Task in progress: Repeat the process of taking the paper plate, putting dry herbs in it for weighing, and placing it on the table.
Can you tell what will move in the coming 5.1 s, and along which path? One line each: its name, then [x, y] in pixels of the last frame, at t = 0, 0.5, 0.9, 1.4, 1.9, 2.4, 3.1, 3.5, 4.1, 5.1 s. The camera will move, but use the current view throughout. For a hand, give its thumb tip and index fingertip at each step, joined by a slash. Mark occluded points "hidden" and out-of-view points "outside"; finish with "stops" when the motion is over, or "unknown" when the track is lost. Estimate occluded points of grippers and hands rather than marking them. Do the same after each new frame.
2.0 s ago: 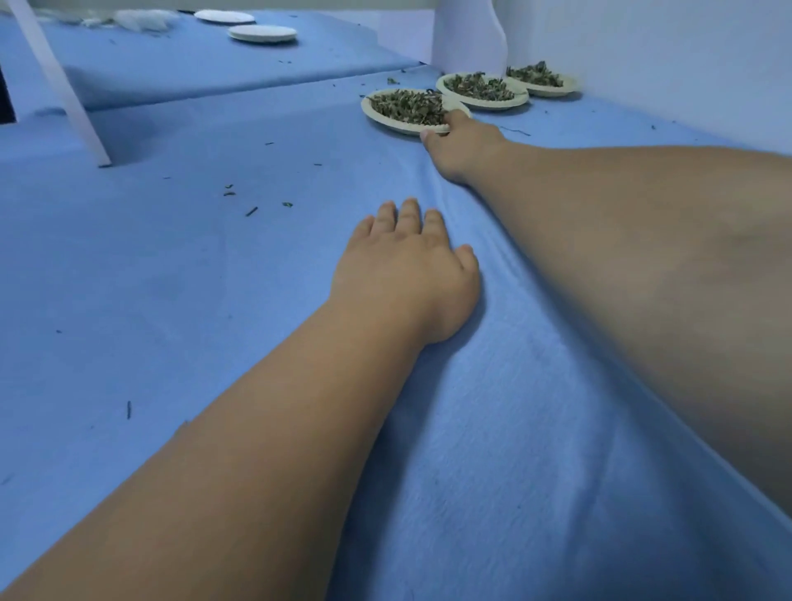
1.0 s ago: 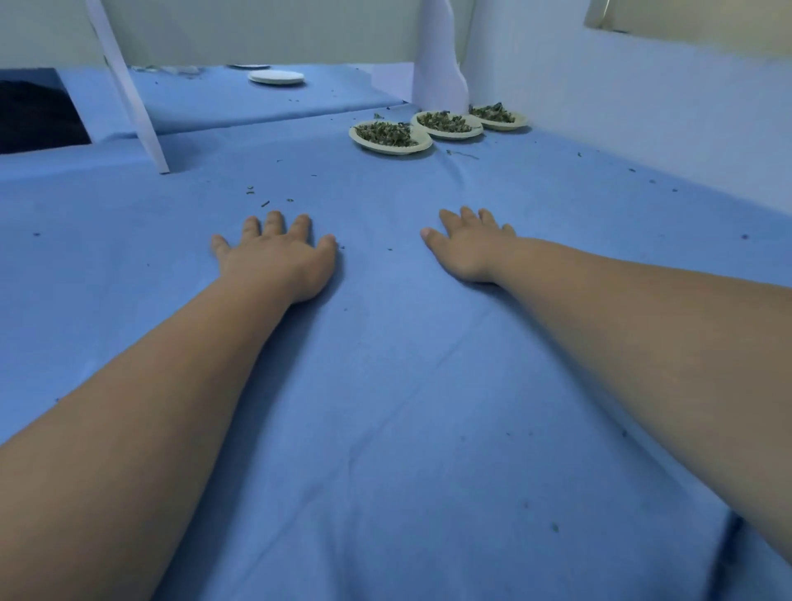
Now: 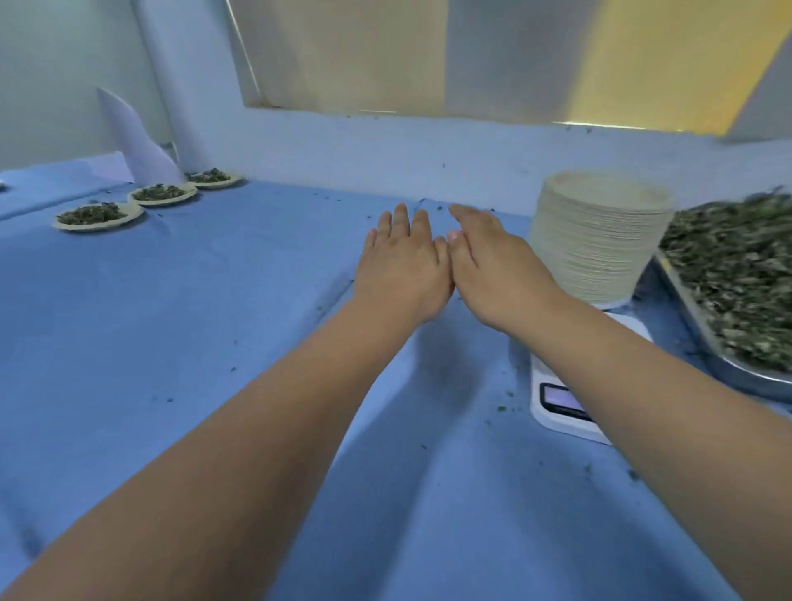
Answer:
paper plate: [606, 191] [606, 191] [606, 191] [625, 178] [635, 184] [629, 320] [592, 342] stops
left hand: [436, 241]/[414, 213] [612, 237]/[639, 194] [609, 211]/[617, 214] [614, 195]/[675, 164] [594, 179]/[609, 179] [572, 293]/[597, 281] [492, 312]/[496, 275] [524, 283]/[561, 298] [522, 284]/[546, 295] [520, 285]/[523, 284]
right hand: [455, 233]/[454, 206] [752, 330]/[761, 319] [729, 341]/[734, 383] [719, 339]/[733, 384] [719, 340]/[734, 385] [719, 346]/[742, 387] [712, 344]/[734, 376] [700, 309]/[720, 335] [681, 294]/[726, 339] [743, 294]/[764, 333]

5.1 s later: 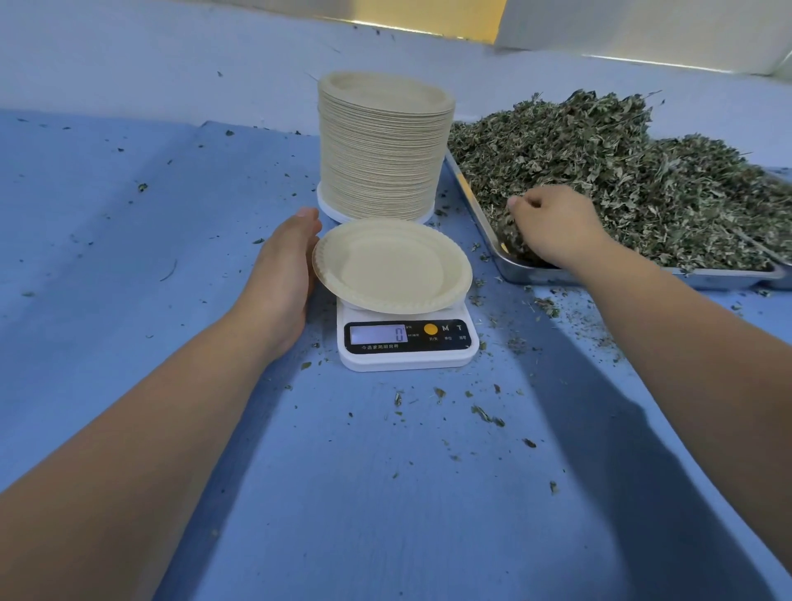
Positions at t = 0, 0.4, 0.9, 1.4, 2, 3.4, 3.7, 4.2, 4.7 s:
handful of dried herbs: [527, 226] [541, 210] [390, 226] [389, 268] stops
left hand: [310, 215]/[320, 213] [319, 220]/[353, 244] [323, 216]/[334, 217] [321, 212]/[334, 208] [320, 217]/[334, 215] [317, 214]/[341, 213] [304, 213]/[316, 205] [314, 214]/[340, 206] [314, 213]/[338, 209]
right hand: [514, 195]/[530, 228] [533, 169]/[540, 207] [370, 188]/[374, 206] [467, 241]/[447, 228] [469, 273]/[446, 267] [495, 295]/[477, 296] [508, 257]/[492, 258] [379, 222]/[385, 211] [361, 217]/[375, 224]

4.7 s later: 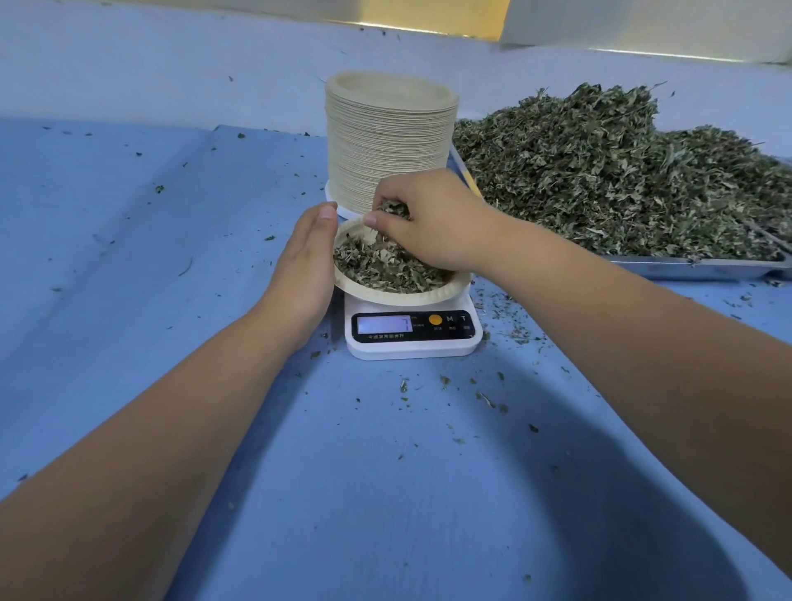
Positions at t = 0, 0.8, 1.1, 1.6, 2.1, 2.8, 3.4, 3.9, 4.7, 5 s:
clump of dried herbs: [394, 218] [402, 202] [405, 200] [402, 198] [429, 156] [534, 227] hidden hidden hidden hidden
right hand: [367, 212]/[381, 218] [383, 188]/[382, 182] [390, 191]/[384, 185] [399, 189]/[394, 188] [426, 148]/[419, 146] [522, 217]/[524, 206] [529, 215]/[548, 253] [505, 223]/[526, 258] stops

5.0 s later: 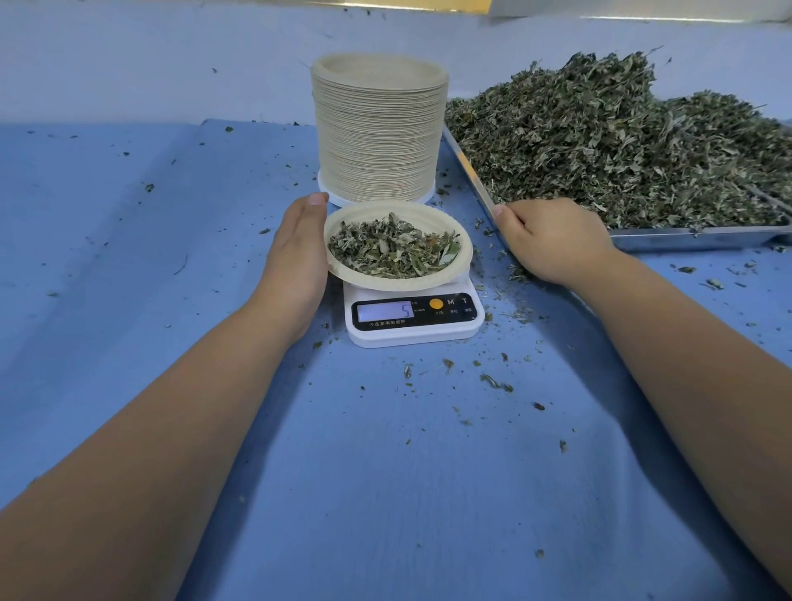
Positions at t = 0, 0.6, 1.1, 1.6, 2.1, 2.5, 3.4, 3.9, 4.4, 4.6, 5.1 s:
pinch of dried herbs: hidden hidden [512, 215] [403, 206] [407, 216] [407, 216] [407, 216] [407, 216] [407, 216] [407, 216] hidden
left hand: [313, 198]/[330, 191] [314, 197]/[331, 190] [312, 197]/[327, 188] [308, 196]/[327, 189] [313, 196]/[332, 188] [315, 201]/[341, 198] [317, 200]/[335, 194] [317, 199]/[336, 194] [318, 199]/[338, 191] [318, 199]/[336, 193] [322, 200]/[345, 200]
right hand: [500, 204]/[525, 239] [506, 205]/[523, 234] [512, 181]/[534, 205] [374, 149]/[412, 180] [408, 173]/[419, 202] [485, 201]/[514, 237] [486, 198]/[521, 225] [478, 207]/[520, 242] [511, 169]/[530, 220] [511, 157]/[527, 212] [375, 122]/[413, 172]

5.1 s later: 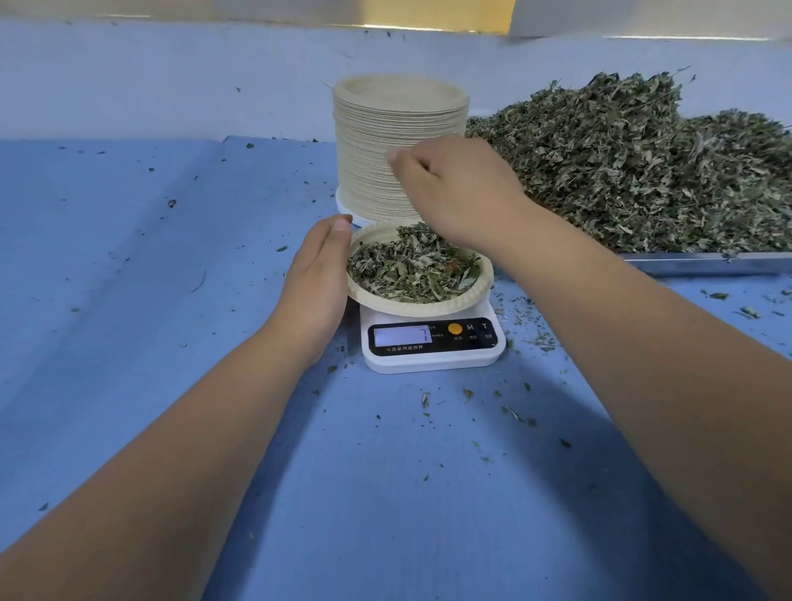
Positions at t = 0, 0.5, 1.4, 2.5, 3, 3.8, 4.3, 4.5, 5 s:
paper plate: [417, 270] [417, 270] [300, 256] outside outside outside outside stops
handful of dried herbs: [412, 269] [412, 269] [295, 252] outside outside outside outside stops
left hand: [341, 221]/[365, 221] [339, 221]/[362, 219] [213, 211]/[237, 215] outside outside outside outside outside outside
right hand: [397, 145]/[435, 195] [374, 188]/[410, 218] [349, 286]/[361, 263] outside outside outside outside outside outside

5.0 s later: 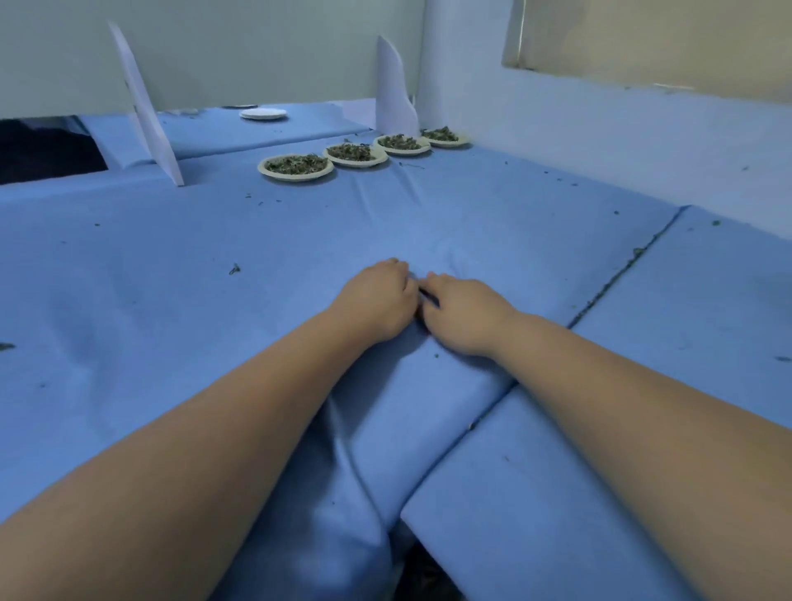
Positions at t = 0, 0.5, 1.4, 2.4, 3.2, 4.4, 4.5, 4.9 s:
left hand: [405, 278]/[397, 289] outside outside outside outside outside outside outside
right hand: [422, 299]/[416, 289] outside outside outside outside outside outside outside

